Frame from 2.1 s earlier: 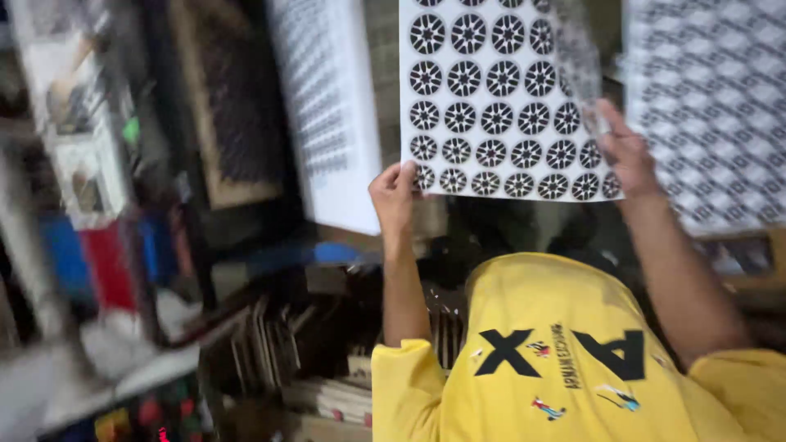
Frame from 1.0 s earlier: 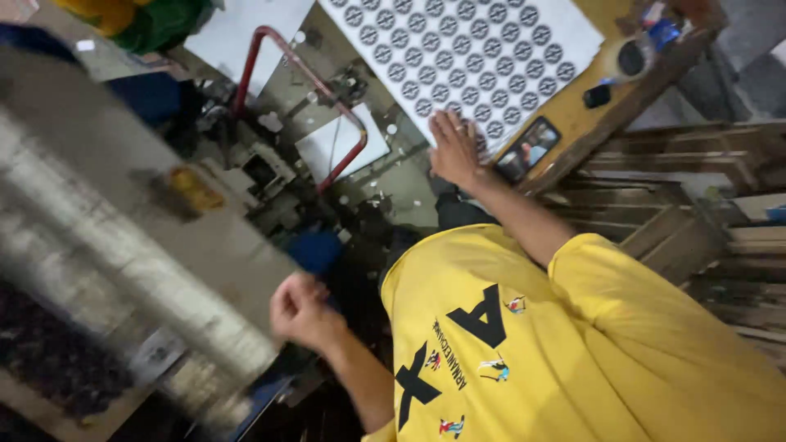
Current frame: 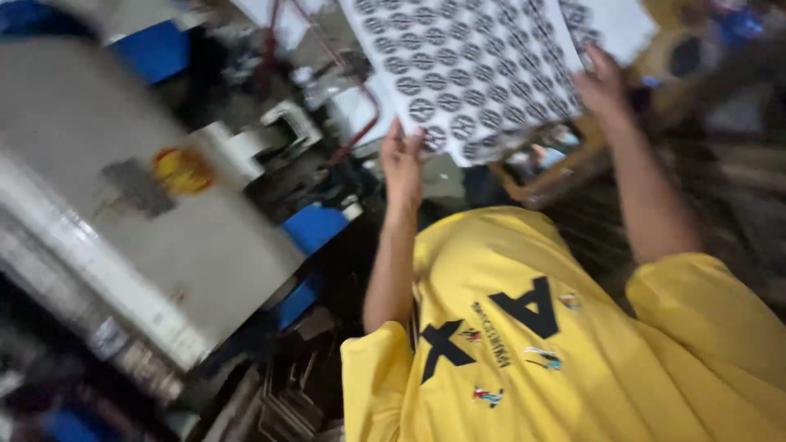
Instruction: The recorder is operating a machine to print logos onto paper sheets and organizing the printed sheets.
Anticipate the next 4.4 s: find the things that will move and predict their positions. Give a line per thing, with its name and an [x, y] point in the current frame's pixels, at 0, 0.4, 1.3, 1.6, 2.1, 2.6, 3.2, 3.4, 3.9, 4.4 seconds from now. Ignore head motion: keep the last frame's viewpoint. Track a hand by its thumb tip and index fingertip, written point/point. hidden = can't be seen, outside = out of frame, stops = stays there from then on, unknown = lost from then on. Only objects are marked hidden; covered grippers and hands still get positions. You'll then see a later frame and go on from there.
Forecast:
logo-printed paper sheet: [467, 61] [232, 169] outside outside outside outside outside hidden hidden hidden
logo-printed paper sheet: [596, 27] [596, 27] [596, 27] [596, 27] [478, 3] [459, 19] [214, 91] [211, 108] outside outside
logo-printed paper sheet: hidden hidden hidden hidden hidden outside outside outside outside [487, 3]
left hand: [420, 134]/[410, 115] [260, 226]/[274, 221] [204, 288]/[202, 282] [379, 202]/[378, 195] [481, 146]/[473, 142] [427, 127]/[422, 106] [213, 212]/[217, 216] [218, 220]/[224, 224] [211, 276]/[214, 266] [459, 158]/[455, 150]
right hand: [566, 76]/[568, 53] [379, 90]/[363, 76] [382, 131]/[362, 99] [445, 139]/[443, 90] [458, 128]/[450, 96] [540, 77]/[534, 58] [272, 114]/[260, 93] [264, 135]/[245, 122] [434, 116]/[434, 69] [454, 132]/[450, 94]

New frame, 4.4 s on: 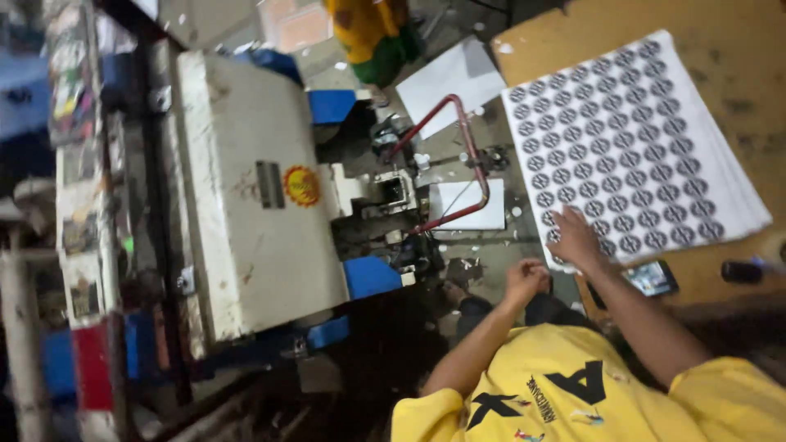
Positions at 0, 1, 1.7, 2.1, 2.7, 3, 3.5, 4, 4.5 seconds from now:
logo-printed paper sheet: [614, 153] [396, 145] [310, 162] hidden hidden hidden [283, 192] stops
logo-printed paper sheet: hidden [608, 146] [608, 146] [608, 146] [608, 146] [588, 145] [369, 140] [319, 171] hidden
left hand: [545, 269]/[543, 262] [349, 226]/[359, 237] [278, 258]/[282, 259] [394, 257]/[398, 253] [547, 239]/[546, 241] [531, 208]/[531, 195] [342, 231]/[350, 244] [302, 250]/[305, 254] [352, 252]/[358, 248]
right hand: [547, 245]/[555, 213] [483, 190]/[476, 167] [370, 198]/[367, 184] [520, 230]/[532, 194] [545, 227]/[551, 199] [659, 219]/[672, 208] [466, 179]/[460, 161] [383, 196]/[374, 179] [531, 222]/[545, 185]

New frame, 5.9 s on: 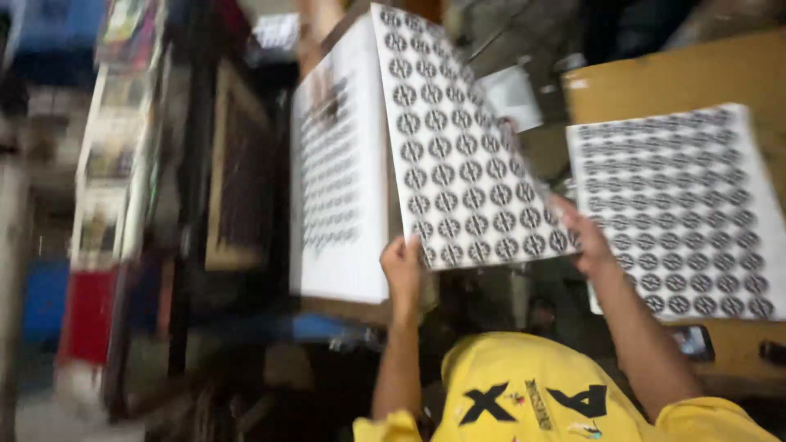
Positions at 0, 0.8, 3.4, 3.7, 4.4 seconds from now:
logo-printed paper sheet: [461, 153] [344, 169] hidden hidden outside
logo-printed paper sheet: [675, 215] [675, 215] [675, 215] [675, 215] [636, 224]
left hand: [417, 237]/[422, 243] [305, 245]/[298, 247] [512, 362]/[508, 362] [522, 351]/[516, 346] [584, 289]/[587, 288]
right hand: [562, 219]/[547, 204] [463, 219]/[453, 204] unknown

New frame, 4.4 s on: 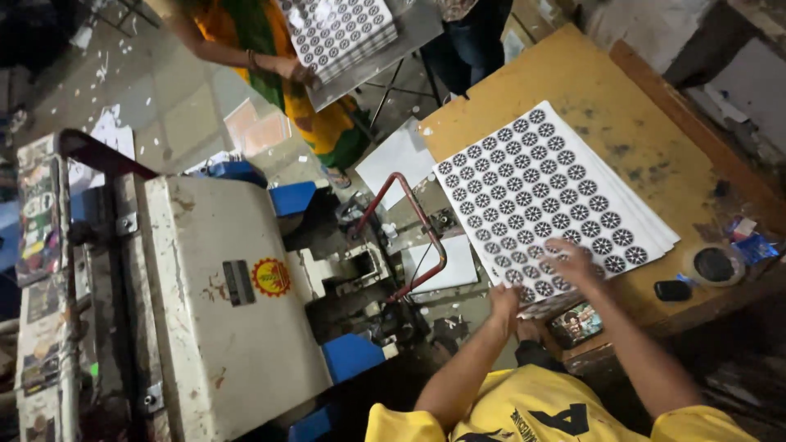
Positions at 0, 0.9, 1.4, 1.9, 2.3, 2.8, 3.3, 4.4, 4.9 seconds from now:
logo-printed paper sheet: [540, 203] [329, 227] [332, 22] stops
logo-printed paper sheet: hidden [548, 189] [548, 189] [548, 189] [539, 185] [496, 197] [320, 211] hidden hidden
logo-printed paper sheet: hidden hidden hidden hidden hidden [560, 187] [560, 187] [560, 187] [540, 193]
left hand: [511, 280]/[515, 278] [295, 315]/[296, 319] [260, 350]/[262, 347] [496, 307]/[497, 304] [522, 281]/[518, 274] [465, 262]/[467, 254] [303, 303]/[303, 307] [485, 319]/[485, 316] [527, 266]/[528, 258]
right hand: [542, 259]/[545, 248] [357, 262]/[354, 240] [399, 258]/[394, 245] [505, 277]/[499, 248] [504, 265]/[504, 260] [584, 258]/[576, 236] [372, 244]/[364, 227] [514, 286]/[512, 253] [567, 253]/[580, 231]

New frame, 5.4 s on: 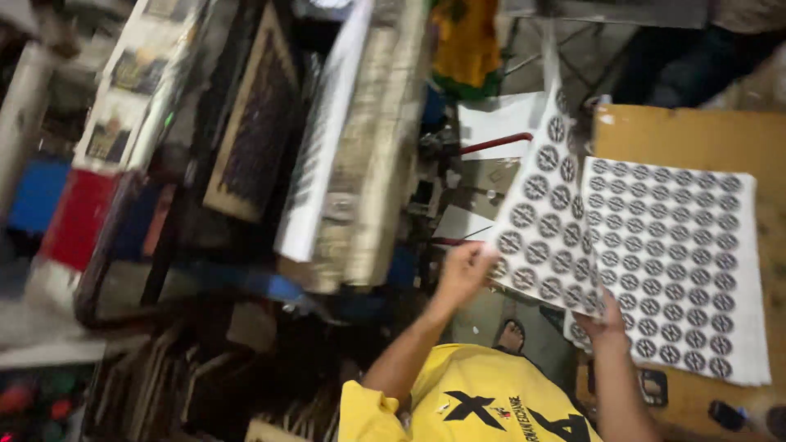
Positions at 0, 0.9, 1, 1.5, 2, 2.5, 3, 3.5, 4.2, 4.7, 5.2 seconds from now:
logo-printed paper sheet: [547, 203] [362, 137] [334, 134] [334, 134] [334, 134] [334, 134] [334, 134] [334, 134] [334, 134] [334, 134] hidden
logo-printed paper sheet: [669, 264] [669, 264] [669, 264] [669, 264] [664, 271] [546, 206] [395, 136] [337, 147] stops
logo-printed paper sheet: hidden hidden hidden hidden hidden [666, 258] [666, 258] [666, 258] [661, 270] [659, 258] [460, 161]
left hand: [492, 255]/[497, 258] [309, 213]/[303, 218] [305, 213]/[305, 214] [536, 329]/[537, 325] [575, 308]/[575, 301] [486, 248]/[487, 249] [350, 191]/[347, 195] [314, 214]/[316, 215] [553, 332]/[552, 330] [584, 283]/[587, 274] [388, 216]/[394, 222]
right hand: [598, 280]/[586, 270] [462, 212]/[466, 187] [505, 225]/[510, 202] [555, 318]/[574, 287] [641, 324]/[657, 312] [594, 289]/[593, 269] [462, 197]/[469, 181] [516, 229]/[517, 214] [558, 311]/[573, 282] [667, 339]/[682, 330] [546, 200]/[545, 180]

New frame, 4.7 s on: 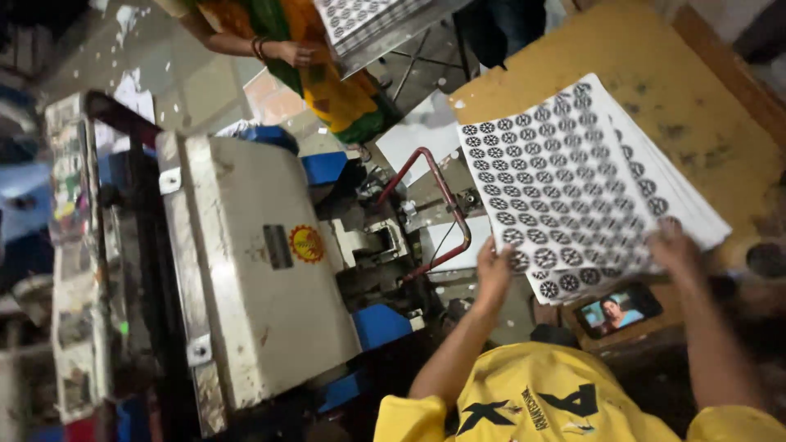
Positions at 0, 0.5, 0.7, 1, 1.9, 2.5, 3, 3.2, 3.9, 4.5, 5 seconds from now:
logo-printed paper sheet: [559, 184] [384, 196] [352, 213] [328, 232] hidden hidden outside stops
logo-printed paper sheet: [645, 190] [645, 190] [645, 190] [645, 190] [645, 190] [544, 183] [352, 183] [345, 201] hidden hidden hidden
logo-printed paper sheet: hidden hidden hidden hidden hidden [607, 173] [607, 173] [607, 173] [607, 173] [580, 175] [563, 167]
left hand: [513, 245]/[512, 235] [333, 292]/[342, 293] [316, 287]/[317, 290] [301, 313]/[297, 320] [534, 289]/[531, 283] [498, 242]/[494, 229] [336, 280]/[346, 289] [324, 278]/[327, 283] [377, 305]/[383, 300] [549, 274]/[550, 273] [523, 229]/[525, 225]
right hand: [637, 236]/[645, 220] [438, 200]/[429, 185] [386, 228]/[384, 208] [374, 249]/[365, 237] [535, 260]/[533, 234] [621, 241]/[623, 232] [431, 205]/[424, 192] [393, 223]/[389, 204] [524, 245]/[531, 211] [541, 252]/[536, 226] [646, 234]/[650, 219]

